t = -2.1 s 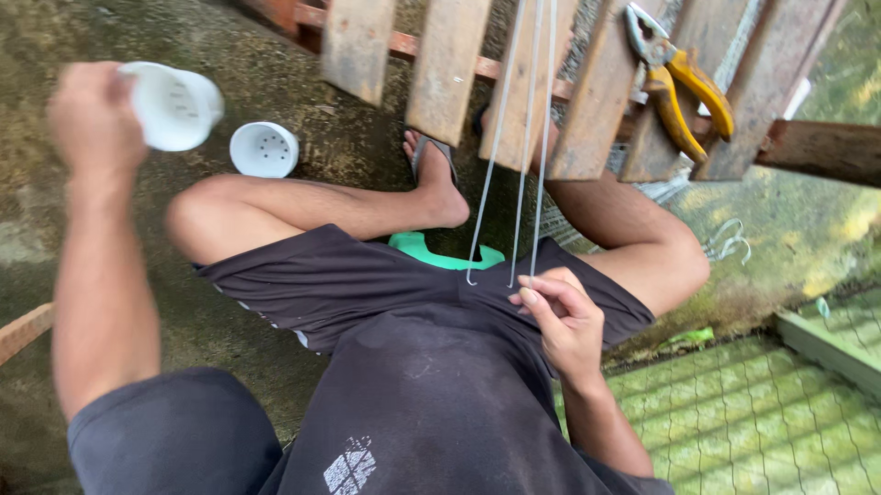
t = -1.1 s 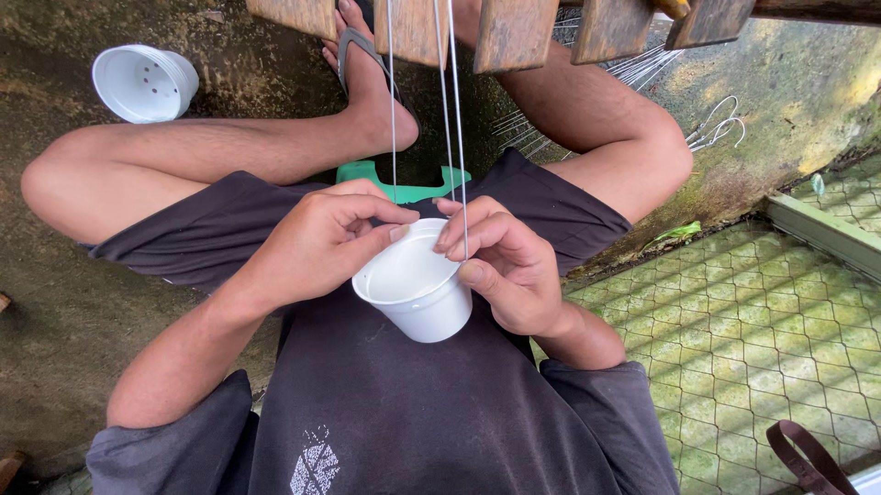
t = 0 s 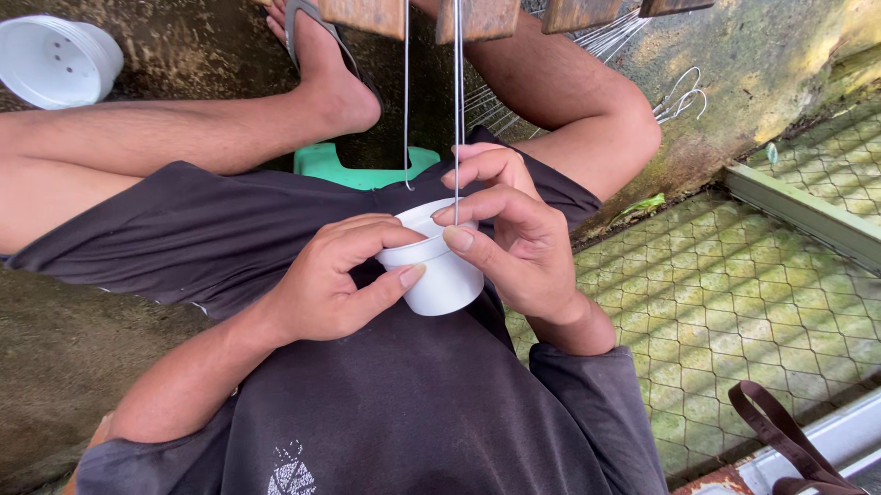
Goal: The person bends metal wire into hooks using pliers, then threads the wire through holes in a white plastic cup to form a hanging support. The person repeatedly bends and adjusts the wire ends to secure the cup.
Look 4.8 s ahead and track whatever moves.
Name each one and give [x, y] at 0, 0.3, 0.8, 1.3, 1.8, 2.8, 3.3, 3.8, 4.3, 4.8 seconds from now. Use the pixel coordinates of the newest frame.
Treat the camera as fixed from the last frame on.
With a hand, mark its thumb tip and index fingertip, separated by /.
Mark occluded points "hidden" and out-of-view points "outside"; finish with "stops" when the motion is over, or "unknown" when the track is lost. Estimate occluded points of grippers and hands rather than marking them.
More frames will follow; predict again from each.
white plastic cup: [435, 261] [434, 253] [429, 249] [439, 249] [438, 238] [432, 228] [432, 239] [438, 232] stops
three-strand wire hanger: [447, 110] [449, 112] [451, 108] [459, 112] [465, 100] [479, 98] [480, 103] [504, 95] [473, 103] [470, 104]
left hand: [414, 274]/[422, 248] [419, 262]/[425, 238] [418, 262]/[427, 238] [429, 270]/[436, 244] [437, 269]/[447, 242] [435, 251]/[440, 225] [433, 246]/[437, 223] [442, 236]/[448, 212] [446, 239]/[451, 216] [444, 239]/[445, 220]
right hand: [449, 242]/[446, 228] [458, 233]/[448, 231] [458, 233]/[450, 231] [463, 262]/[485, 236] [475, 231]/[492, 230] [469, 214]/[486, 185] [468, 212]/[477, 202] [512, 186]/[531, 179] [503, 227]/[531, 186] [487, 221]/[485, 204]

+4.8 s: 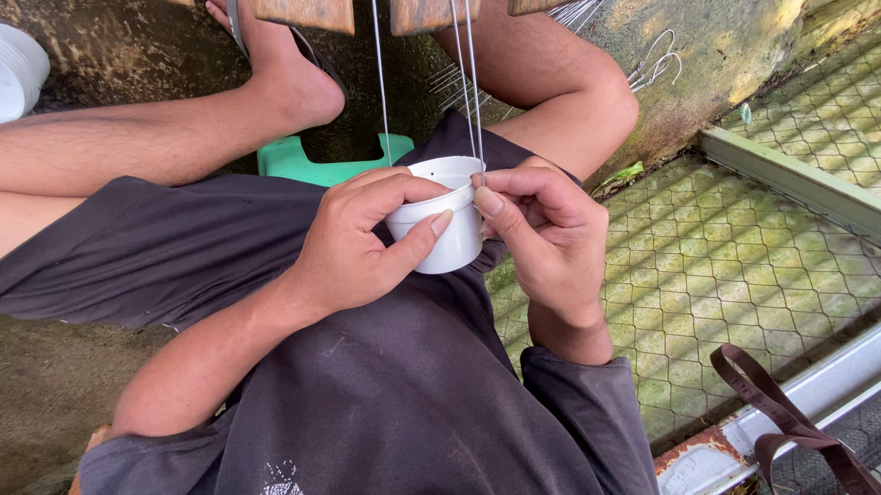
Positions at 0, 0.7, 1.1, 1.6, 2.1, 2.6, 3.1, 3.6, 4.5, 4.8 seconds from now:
white plastic cup: [439, 216] [437, 211] [440, 208] [440, 204] [443, 202] [442, 206] [440, 209] [438, 216] [440, 230] [437, 235]
three-strand wire hanger: [461, 85] [439, 82] [439, 81] [437, 77] [437, 76] [437, 78] [426, 83] [399, 97] [413, 102] [402, 107]
left hand: [445, 220]/[445, 201] [444, 216]/[443, 197] [440, 224]/[445, 201] [440, 224]/[445, 201] [434, 234]/[444, 207] [433, 237]/[448, 205] [437, 238]/[451, 208] [433, 246]/[446, 215] [438, 255]/[455, 230] [438, 262]/[451, 238]
right hand: [484, 198]/[482, 182] [479, 186]/[477, 176] [476, 194]/[473, 183] [474, 191]/[471, 178] [476, 197]/[473, 186] [475, 198]/[472, 186] [469, 203]/[474, 195] [464, 211]/[467, 203] [473, 231]/[461, 211] [467, 238]/[459, 218]

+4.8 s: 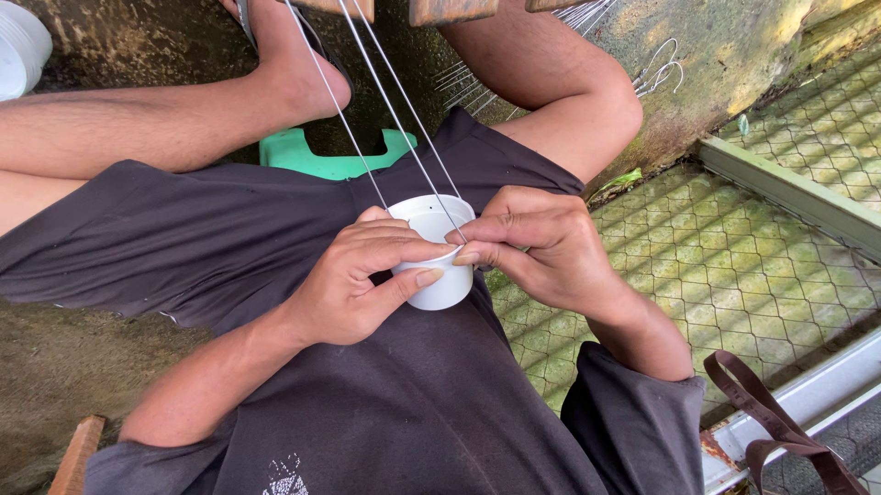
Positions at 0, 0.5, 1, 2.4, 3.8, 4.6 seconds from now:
white plastic cup: [432, 252] [426, 249] [413, 254] [305, 295] [293, 293] [301, 270]
three-strand wire hanger: [399, 115] [404, 111] [360, 109] [288, 105] [284, 113] [294, 101]
left hand: [432, 280]/[447, 255] [424, 281]/[439, 261] [396, 297]/[399, 270] [182, 301]/[234, 290] [153, 262]/[232, 275] [212, 267]/[237, 189]
right hand: [463, 255]/[456, 235] [458, 263]/[453, 238] [487, 187]/[472, 148] [384, 272]/[356, 224] [351, 282]/[329, 247] [335, 276]/[325, 253]

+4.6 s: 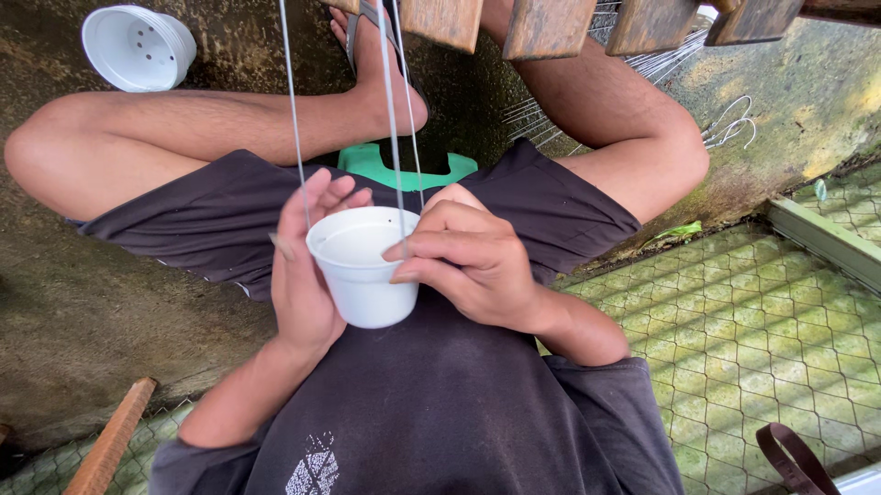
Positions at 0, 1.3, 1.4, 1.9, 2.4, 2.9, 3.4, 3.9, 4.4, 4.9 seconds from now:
white plastic cup: [366, 265] [354, 270] [355, 276] [345, 269] [347, 262] [301, 242] [276, 226] [338, 239] [344, 247] [350, 243]
three-strand wire hanger: [388, 117] [316, 117] [311, 124] [318, 138] [329, 69] [321, 23] [259, 15] [360, 44] [415, 56] [410, 55]
left hand: [295, 250]/[322, 188] [350, 290]/[339, 200] [342, 297]/[345, 202] [342, 293]/[325, 209] [361, 275]/[315, 213] [341, 253]/[245, 214] [311, 261]/[208, 174] [215, 255]/[374, 140] [212, 220]/[404, 164] [229, 216]/[405, 165]
right hand: [396, 275]/[391, 252] [400, 226]/[395, 222] [399, 234]/[393, 230] [412, 242]/[408, 231] [410, 240]/[406, 224] [350, 211]/[344, 200] [355, 191]/[344, 173] [461, 243]/[449, 211] [456, 273]/[439, 236] [448, 265]/[433, 225]

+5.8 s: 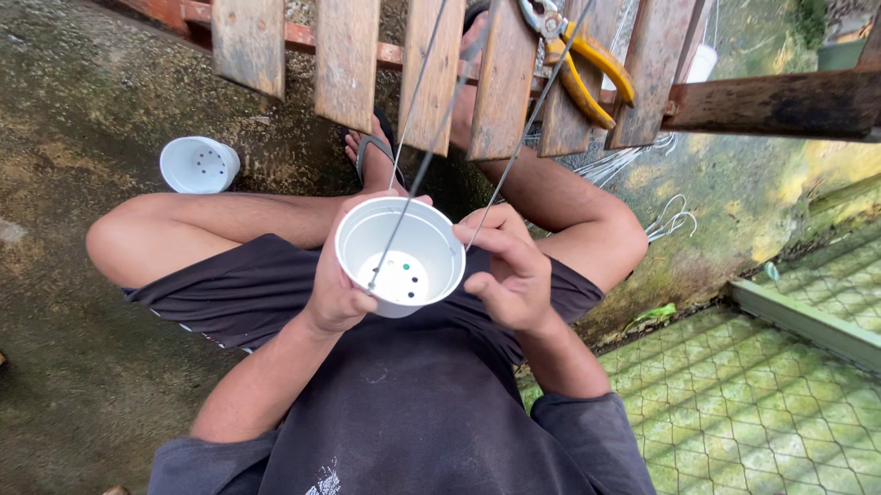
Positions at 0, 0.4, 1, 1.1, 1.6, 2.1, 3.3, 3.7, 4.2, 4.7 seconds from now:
white plastic cup: [399, 256] [417, 239] [413, 239] [411, 242] [400, 248] [419, 272] [442, 253] [443, 254] [442, 262] [434, 262]
three-strand wire hanger: [447, 124] [557, 131] [523, 96] [505, 95] [565, 97] [679, 156] [498, 112] [503, 129] [508, 132] [527, 139]
left hand: [369, 306]/[393, 198] [403, 297]/[392, 191] [364, 287]/[410, 177] [350, 267]/[422, 184] [336, 216]/[430, 178] [382, 225]/[466, 220] [447, 306]/[431, 209] [450, 314]/[432, 214] [396, 309]/[433, 212] [394, 306]/[421, 213]
right hand: [456, 291]/[458, 235] [447, 273]/[469, 213] [454, 314]/[476, 187] [460, 314]/[462, 170] [510, 260]/[411, 166] [415, 233]/[395, 227] [429, 195]/[424, 185] [436, 197]/[424, 185] [478, 339]/[457, 182] [477, 345]/[450, 186]

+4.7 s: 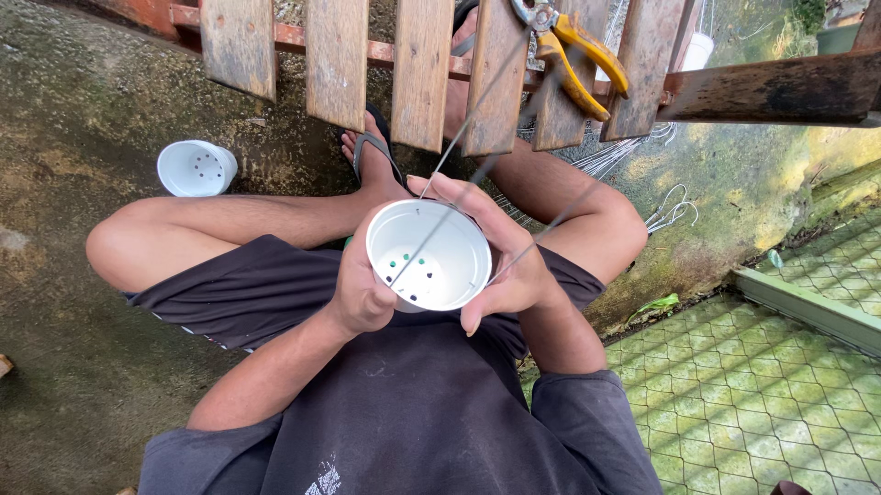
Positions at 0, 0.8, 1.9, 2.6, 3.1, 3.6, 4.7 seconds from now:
white plastic cup: [427, 256] [455, 267] [429, 281] [475, 391] [473, 369] [441, 291] [472, 219]
three-strand wire hanger: [516, 131] [660, 152] [648, 135] [749, 431] [778, 394] [681, 180] [816, 211]
yellow-handled pliers: [564, 41] [564, 41] [564, 41] [564, 41] [564, 41] [566, 40] [579, 136]
left hand: [387, 300]/[415, 207] [424, 321]/[438, 217] [419, 330]/[405, 226] [483, 430]/[459, 337] [475, 408]/[459, 312] [431, 337]/[420, 241] [460, 285]/[463, 156]
right hand: [471, 337]/[441, 180] [508, 340]/[462, 188] [549, 63]/[602, 13] [506, 365]/[491, 353] [499, 337]/[486, 324] [557, 94]/[630, 32] [584, 160]/[590, 143]

